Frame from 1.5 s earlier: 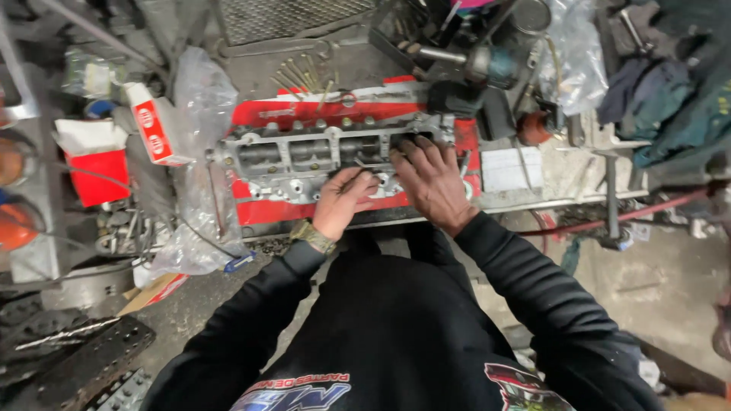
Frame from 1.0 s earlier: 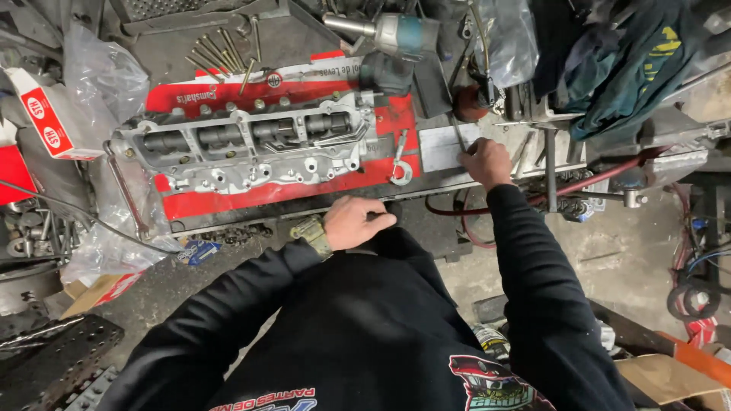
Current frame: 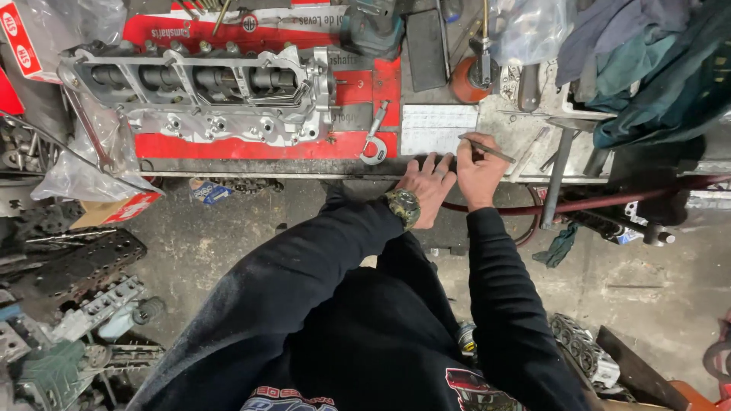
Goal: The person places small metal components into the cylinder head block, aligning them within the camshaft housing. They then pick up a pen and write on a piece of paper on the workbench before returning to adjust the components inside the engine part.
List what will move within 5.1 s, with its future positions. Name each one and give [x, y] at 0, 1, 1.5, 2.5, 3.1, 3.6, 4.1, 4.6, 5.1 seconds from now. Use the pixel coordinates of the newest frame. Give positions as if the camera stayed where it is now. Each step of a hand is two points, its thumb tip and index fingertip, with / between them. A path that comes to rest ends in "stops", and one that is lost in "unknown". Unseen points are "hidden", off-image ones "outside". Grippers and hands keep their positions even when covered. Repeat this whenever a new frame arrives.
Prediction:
slim metallic pen: [488, 150] [487, 149] [495, 148] [494, 151] [491, 140] [436, 136] [357, 131] stops
steel feeler gauge set: [270, 98] [270, 98] [270, 98] [270, 98] [270, 98] [270, 98] [283, 114] [297, 131] [281, 10]
L-shaped socket wrench: [85, 123] [85, 123] [85, 123] [85, 123] [85, 123] [85, 123] [85, 123] [111, 96] [119, 112]
dark steel camshaft: [188, 79] [188, 79] [188, 79] [188, 79] [188, 79] [188, 79] [188, 79] [188, 79] [225, 91]
left hand: [425, 218]/[447, 176] [426, 214]/[446, 176] [428, 212]/[447, 175] [431, 207]/[446, 176] [429, 207]/[446, 176] [373, 208]/[370, 210] [186, 169]/[188, 176] [127, 96]/[111, 66] [135, 107]/[154, 95]
right hand: [464, 142]/[462, 137] [465, 142]/[463, 139] [473, 142]/[470, 140] [471, 143]/[469, 141] [475, 141]/[474, 146] [400, 134]/[415, 133] [304, 111]/[300, 103] [311, 126]/[323, 127] [294, 22]/[299, 17]

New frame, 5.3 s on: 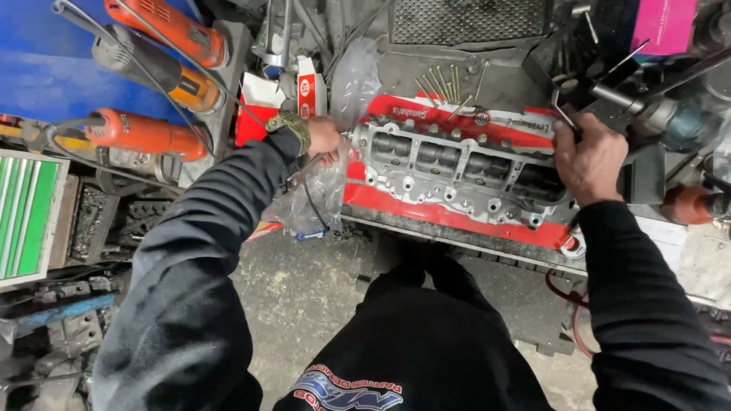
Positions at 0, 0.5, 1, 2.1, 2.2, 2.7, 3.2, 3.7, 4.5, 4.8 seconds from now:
steel feeler gauge set: [564, 114] [553, 118] [555, 117] [574, 100] [565, 110] [437, 159] [443, 206] [454, 214] [453, 182] [447, 184]
L-shaped socket wrench: [311, 161] [321, 158] [335, 161] [343, 152] stops
dark steel camshaft: [463, 162] [460, 161] [466, 164] [476, 151] [472, 162] [465, 136] stops
left hand: [334, 141]/[341, 146] [320, 185]/[317, 176] [343, 168]/[332, 177] [340, 168]/[331, 173] [341, 166]/[333, 164] [418, 171]/[414, 160] [422, 174]/[433, 174] [463, 210]/[467, 194] [466, 161]/[466, 159] [462, 167]/[464, 165]
right hand: [558, 124]/[566, 118] [549, 129]/[559, 130] [554, 123]/[562, 119] [571, 118]/[580, 115] [573, 117]/[582, 114] [466, 159]/[477, 157] [470, 215]/[472, 192] [481, 201]/[477, 195] [463, 201]/[471, 190] [452, 203]/[471, 201]

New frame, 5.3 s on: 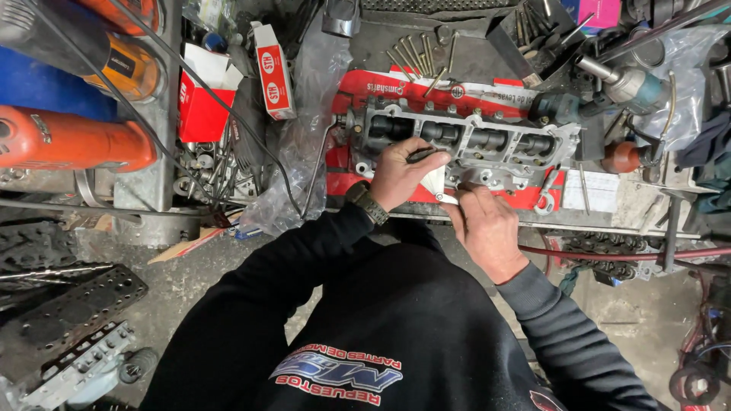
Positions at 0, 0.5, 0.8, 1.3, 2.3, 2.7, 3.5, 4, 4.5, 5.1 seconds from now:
steel feeler gauge set: [435, 183] [430, 185] [436, 167] [432, 154] [428, 155] [423, 147] [427, 174] [430, 166] [425, 152] [424, 153]
left hand: [447, 160]/[439, 156] [432, 164]/[429, 164] [428, 158]/[425, 157] [423, 155]/[418, 152] [417, 153]/[413, 152] [411, 146]/[407, 145] [425, 158]/[420, 157] [423, 150]/[419, 160] [413, 141]/[409, 145] [415, 145]/[410, 146]
right hand: [440, 202]/[458, 196] [445, 196]/[446, 190] [455, 172]/[461, 173] [450, 153]/[452, 150] [446, 138]/[447, 145] [439, 138]/[442, 146] [434, 184]/[440, 183] [447, 165]/[454, 171] [441, 136]/[444, 142] [439, 136]/[443, 143]

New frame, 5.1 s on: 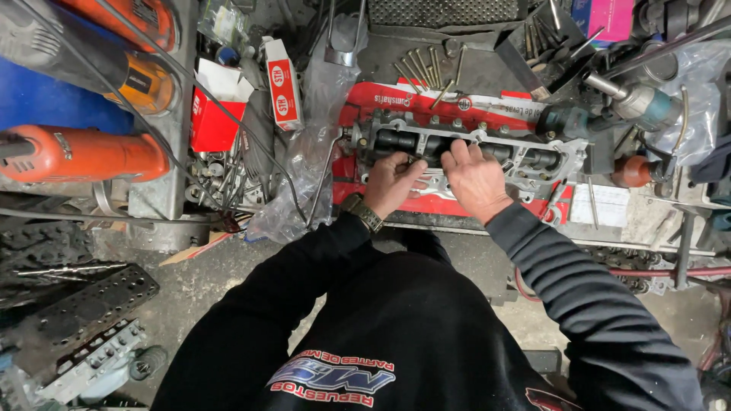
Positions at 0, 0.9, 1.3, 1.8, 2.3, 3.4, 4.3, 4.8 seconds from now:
steel feeler gauge set: [433, 170] [434, 171] [453, 193] [435, 194] [426, 170] [443, 184] [423, 179] [423, 185]
left hand: [424, 163]/[420, 163] [425, 169]/[423, 168] [438, 183]/[439, 175] [424, 178]/[421, 178] [411, 159]/[411, 161] [432, 170]/[426, 175] [411, 164]/[408, 160] [421, 168]/[417, 167]
right hand: [449, 154]/[453, 161] [452, 165]/[458, 172] [451, 202]/[474, 192] [446, 202]/[458, 199] [438, 171]/[446, 170] [455, 179]/[463, 186] [432, 184]/[432, 181] [425, 198]/[437, 196]

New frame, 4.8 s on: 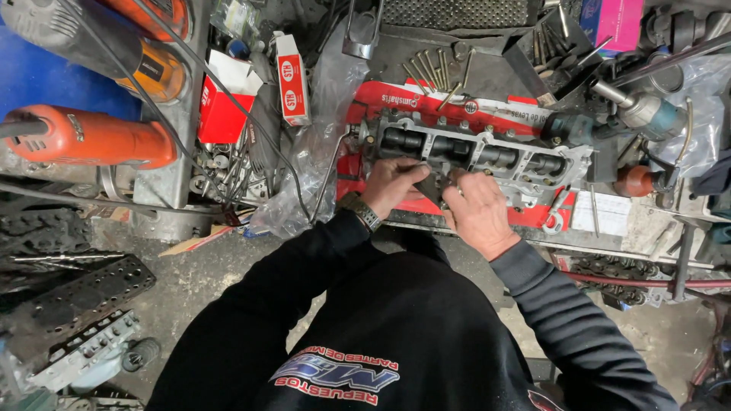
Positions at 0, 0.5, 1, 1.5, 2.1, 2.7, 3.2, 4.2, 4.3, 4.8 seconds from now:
steel feeler gauge set: [433, 186] [429, 187] [426, 170] [431, 180] [427, 195] [424, 168] [430, 188] [433, 183] [432, 179] [431, 195]
left hand: [430, 169]/[426, 169] [425, 168]/[420, 172] [413, 158]/[410, 158] [421, 163]/[422, 165] [426, 174]/[426, 170] [408, 157]/[406, 159] [429, 170]/[419, 171] [425, 169]/[417, 173] [421, 165]/[414, 168] [423, 175]/[422, 176]
right hand: [435, 198]/[446, 197] [443, 190]/[444, 194] [443, 167]/[446, 170] [445, 186]/[442, 180] [435, 204]/[433, 200] [438, 171]/[439, 170] [439, 195]/[440, 187] [446, 185]/[446, 183] [443, 175]/[445, 172] [439, 200]/[440, 201]

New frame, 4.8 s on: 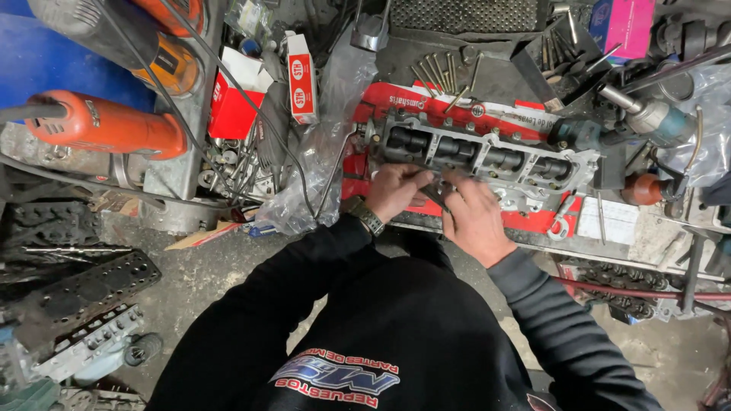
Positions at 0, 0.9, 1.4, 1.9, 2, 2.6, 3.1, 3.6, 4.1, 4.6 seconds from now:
steel feeler gauge set: [435, 191] [428, 168] [436, 188] [430, 171] [430, 169] [424, 167] [458, 189] [465, 192] [453, 196] [435, 189]
left hand: [427, 171]/[427, 173] [413, 157]/[413, 156] [430, 171]/[425, 172] [423, 163]/[416, 165] [423, 162]/[416, 162] [418, 159]/[414, 157] [438, 172]/[441, 164] [441, 177]/[452, 162] [444, 172]/[445, 166] [430, 172]/[428, 184]
right hand: [443, 195]/[444, 196] [442, 164]/[443, 166] [443, 193]/[439, 189] [448, 165]/[447, 169] [447, 165]/[446, 167] [445, 164]/[442, 166] [462, 211]/[475, 196] [471, 205]/[486, 203] [458, 212]/[470, 196] [448, 197]/[450, 200]

